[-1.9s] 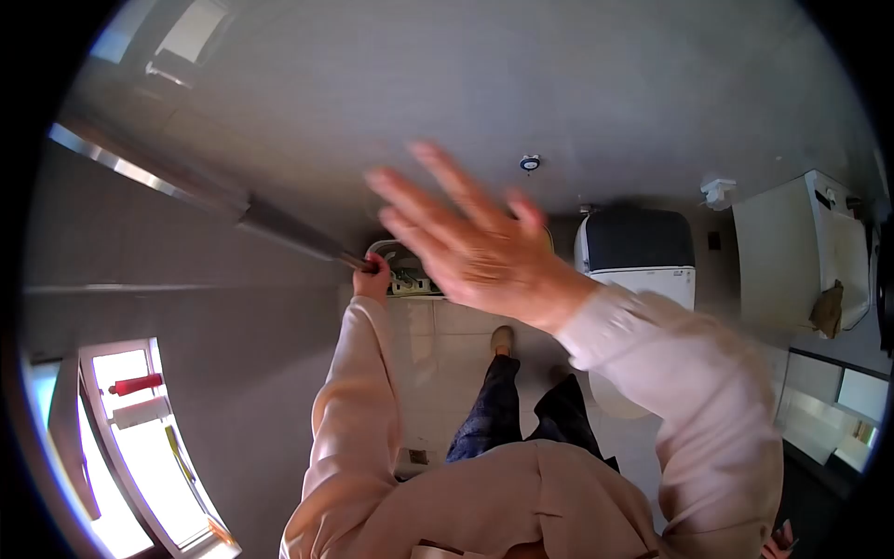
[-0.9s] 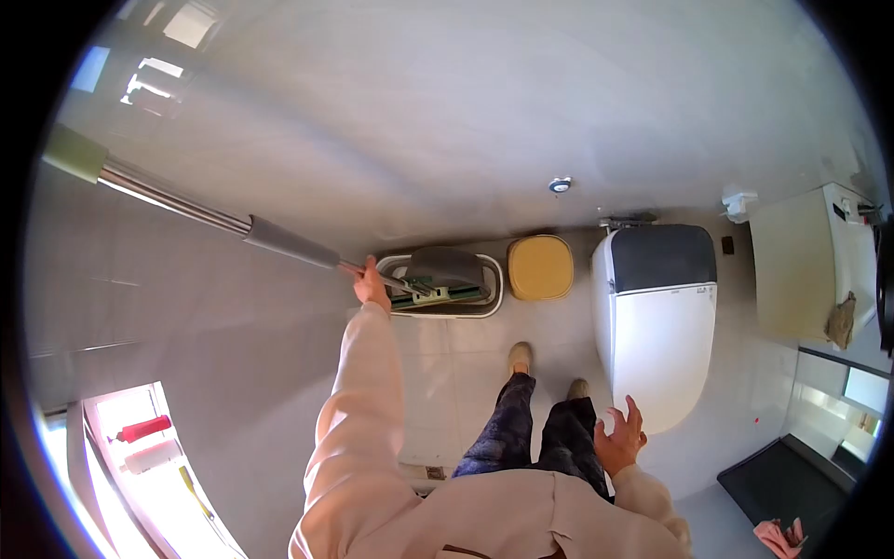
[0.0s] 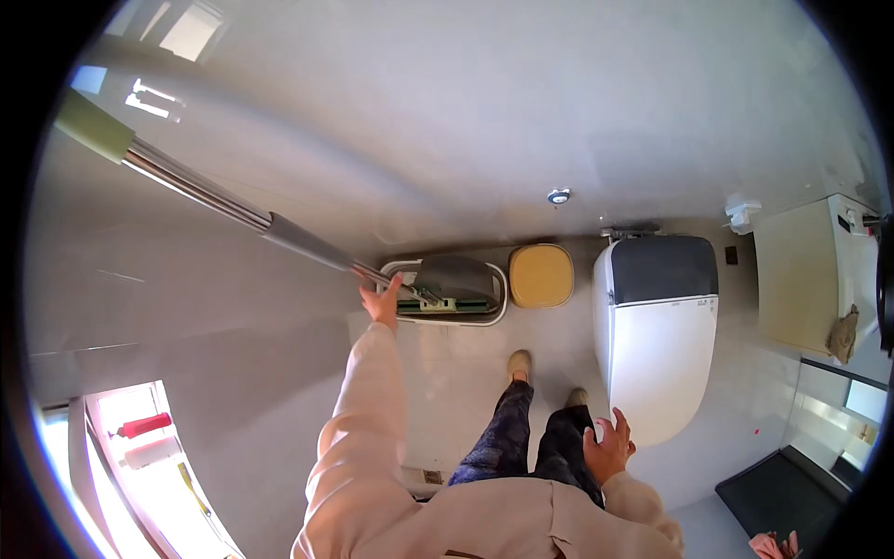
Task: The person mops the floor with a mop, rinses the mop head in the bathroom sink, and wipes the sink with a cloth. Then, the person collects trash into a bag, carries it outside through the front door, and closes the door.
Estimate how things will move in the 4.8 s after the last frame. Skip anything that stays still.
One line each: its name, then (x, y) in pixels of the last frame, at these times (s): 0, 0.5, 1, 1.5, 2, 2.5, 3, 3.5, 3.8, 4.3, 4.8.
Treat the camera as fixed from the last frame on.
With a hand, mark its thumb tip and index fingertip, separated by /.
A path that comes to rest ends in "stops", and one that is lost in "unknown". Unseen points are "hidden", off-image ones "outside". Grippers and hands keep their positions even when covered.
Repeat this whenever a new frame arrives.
green flat mop with metal handle: (338, 261) (334, 250) (320, 243) (267, 263) (291, 258) (282, 298) (289, 315) (276, 303) (280, 272) (287, 272) (324, 274)
left hand: (398, 273)/(367, 279) (432, 316)/(418, 323) (330, 222)/(327, 229) (263, 243)/(265, 247) (304, 245)/(295, 250) (297, 279)/(292, 286) (290, 303)/(291, 313) (277, 290)/(278, 298) (290, 252)/(281, 256) (308, 258)/(273, 266) (448, 332)/(447, 335)
right hand: (589, 432)/(598, 421) (638, 456)/(645, 448) (615, 459)/(621, 454) (581, 433)/(586, 428) (579, 434)/(585, 428) (523, 363)/(528, 347) (467, 292)/(469, 274) (463, 296)/(470, 290) (473, 315)/(477, 297) (586, 398)/(597, 383) (625, 492)/(633, 487)

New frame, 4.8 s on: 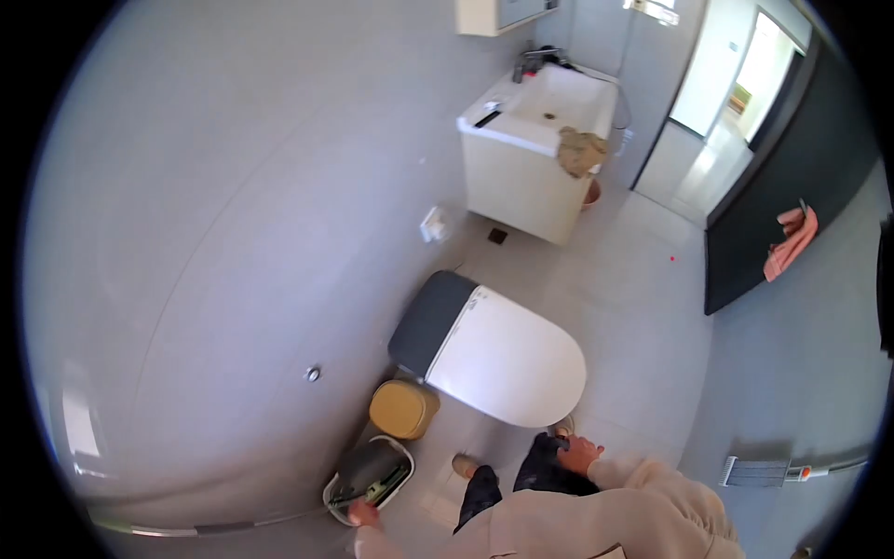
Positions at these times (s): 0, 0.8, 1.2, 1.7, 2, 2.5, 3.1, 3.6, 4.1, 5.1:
left hand: (356, 492)/(359, 494) (645, 187)/(640, 185) (663, 149)/(665, 145) (586, 89)/(585, 90) (589, 110)/(588, 107) (545, 119)/(540, 120) (535, 115)/(534, 115) (532, 115)/(529, 116) (550, 93)/(548, 93) (578, 130)/(565, 123)
right hand: (561, 445)/(570, 434) (693, 241)/(687, 232) (664, 147)/(662, 152) (644, 110)/(642, 110) (620, 90)/(620, 91) (597, 95)/(594, 97) (591, 96)/(588, 97) (593, 92)/(590, 93) (597, 89)/(594, 89) (580, 89)/(582, 89)

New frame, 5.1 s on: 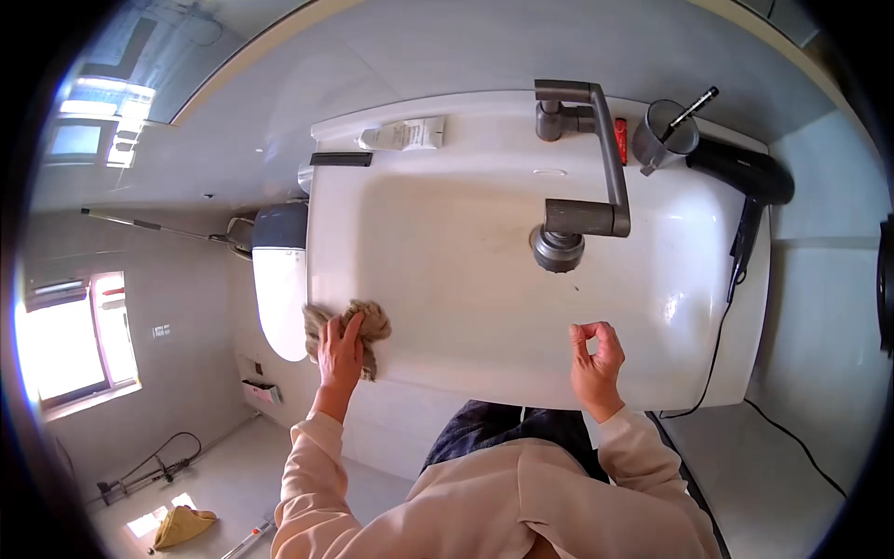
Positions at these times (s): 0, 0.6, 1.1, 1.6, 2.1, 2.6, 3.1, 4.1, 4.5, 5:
brown striped cloth: (346, 335) (538, 264) (461, 211) (636, 303) (637, 324) (544, 242) (487, 287) (668, 232) (457, 299) (427, 353)
left hand: (358, 332)/(355, 305) (534, 260)/(538, 242) (468, 209)/(447, 195) (622, 304)/(643, 296) (622, 328)/(631, 334) (557, 249)/(551, 237) (491, 286)/(492, 264) (656, 241)/(659, 220) (457, 311)/(472, 303) (442, 336)/(456, 320)
right hand: (577, 324)/(584, 332) (602, 284)/(603, 289) (591, 289)/(590, 289) (676, 319)/(672, 330) (669, 343)/(668, 350) (634, 319)/(635, 329) (661, 361)/(659, 368) (686, 385)/(674, 391) (652, 371)/(645, 377) (545, 378)/(536, 390)

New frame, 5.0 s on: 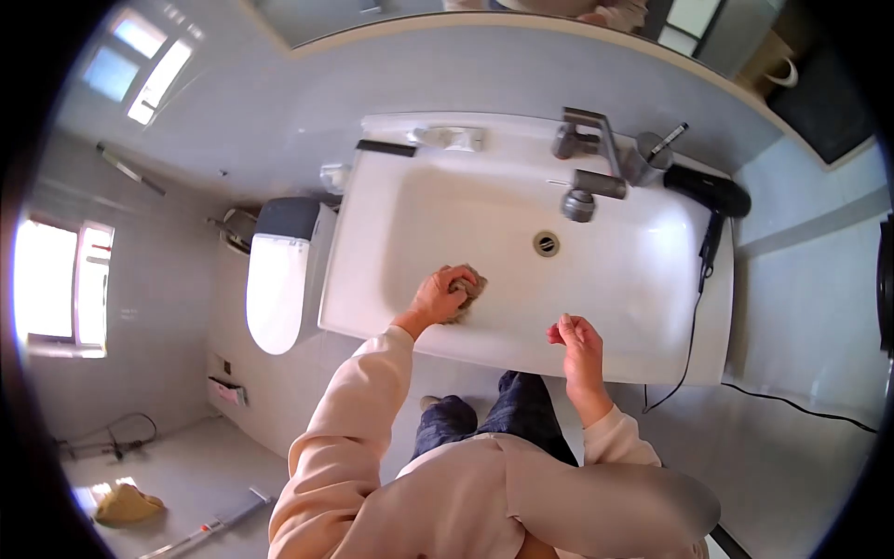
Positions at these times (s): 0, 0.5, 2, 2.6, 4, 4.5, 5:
brown striped cloth: (462, 292) (474, 268) stops
pink and black plastic package: (228, 391) (228, 391) (228, 391) (228, 391) (194, 399) (187, 403) (214, 408)
left hand: (465, 296)/(478, 283) (297, 396)/(296, 388) (180, 415)/(181, 416) (201, 392)/(201, 393) (177, 405)/(175, 401) (146, 402)/(144, 400) (171, 418)/(170, 410)
right hand: (565, 311)/(556, 326) (298, 392)/(303, 395) (178, 395)/(181, 396) (187, 373)/(189, 374) (154, 402)/(152, 397) (151, 403)/(149, 403) (171, 429)/(168, 426)

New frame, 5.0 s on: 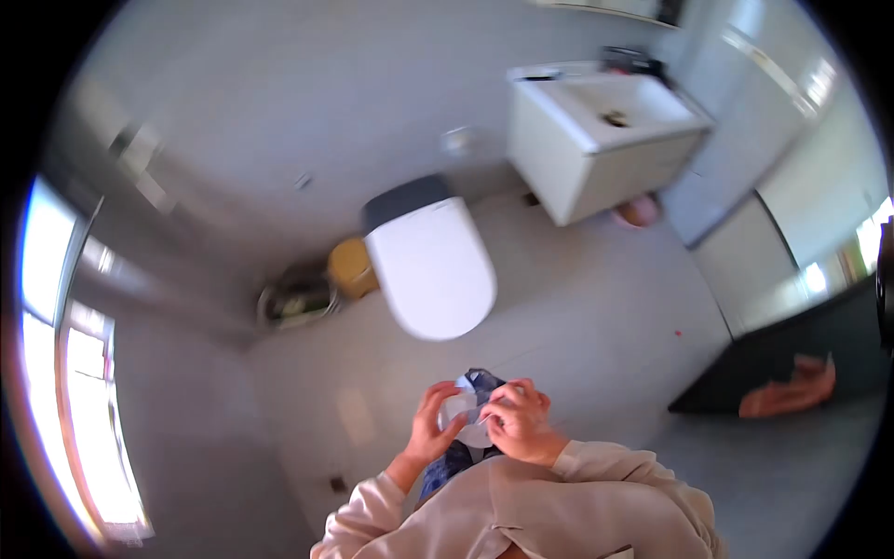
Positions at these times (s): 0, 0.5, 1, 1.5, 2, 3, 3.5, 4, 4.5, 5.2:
pink and black plastic package: (471, 409) (603, 317) (674, 308) (756, 275) (806, 267) (755, 168) (699, 142) (673, 115) (644, 75) (591, 36)
left hand: (465, 421)/(463, 394) (611, 294)/(617, 285) (722, 254)/(722, 249) (773, 222)/(774, 214) (799, 217)/(798, 216) (765, 150)/(762, 149) (721, 128)/(718, 126) (694, 97)/(691, 98) (659, 58)/(656, 59) (605, 19)/(602, 19)
right hand: (497, 417)/(491, 416) (658, 301)/(662, 291) (736, 280)/(741, 286) (795, 249)/(796, 250) (829, 233)/(830, 237) (795, 183)/(795, 186) (771, 174)/(769, 175) (719, 104)/(719, 105) (688, 71)/(689, 72) (654, 44)/(655, 46)

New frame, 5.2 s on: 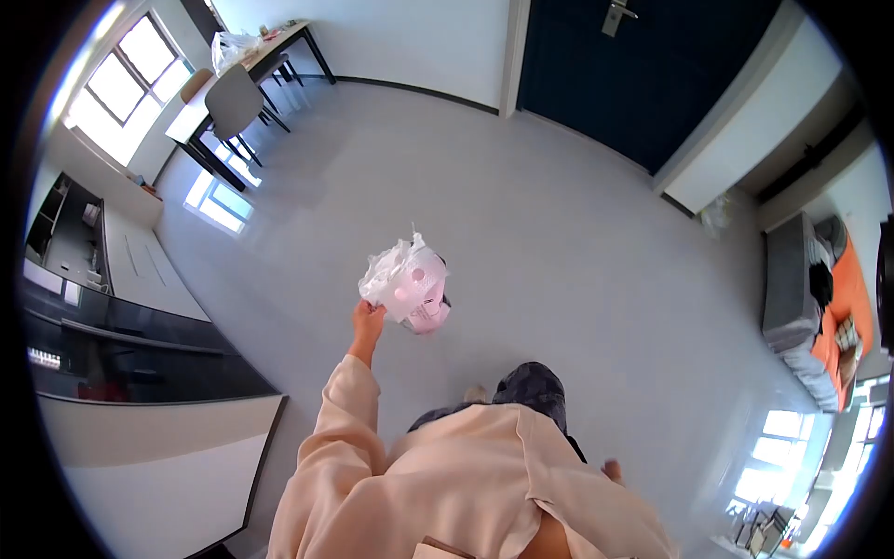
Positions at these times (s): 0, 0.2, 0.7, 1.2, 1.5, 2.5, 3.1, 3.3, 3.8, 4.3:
pink and black plastic package: (409, 284) (418, 202) (407, 93) (352, 50) (327, 31) (235, 39) (214, 44) (215, 32) (233, 18) (232, 19)
left hand: (387, 294)/(384, 287) (393, 223)/(388, 217) (384, 113)/(387, 117) (358, 72)/(341, 57) (332, 53)/(322, 52) (229, 51)/(223, 54) (208, 53)/(207, 56) (211, 43)/(207, 45) (233, 26)/(231, 27) (225, 31)/(219, 31)
right hand: (612, 444)/(609, 448) (620, 390)/(618, 395) (431, 98)/(437, 110) (370, 61)/(371, 62) (323, 40)/(323, 43) (253, 28)/(255, 28) (226, 36)/(225, 38) (237, 22)/(235, 24) (238, 17)/(237, 16) (238, 13)/(236, 14)

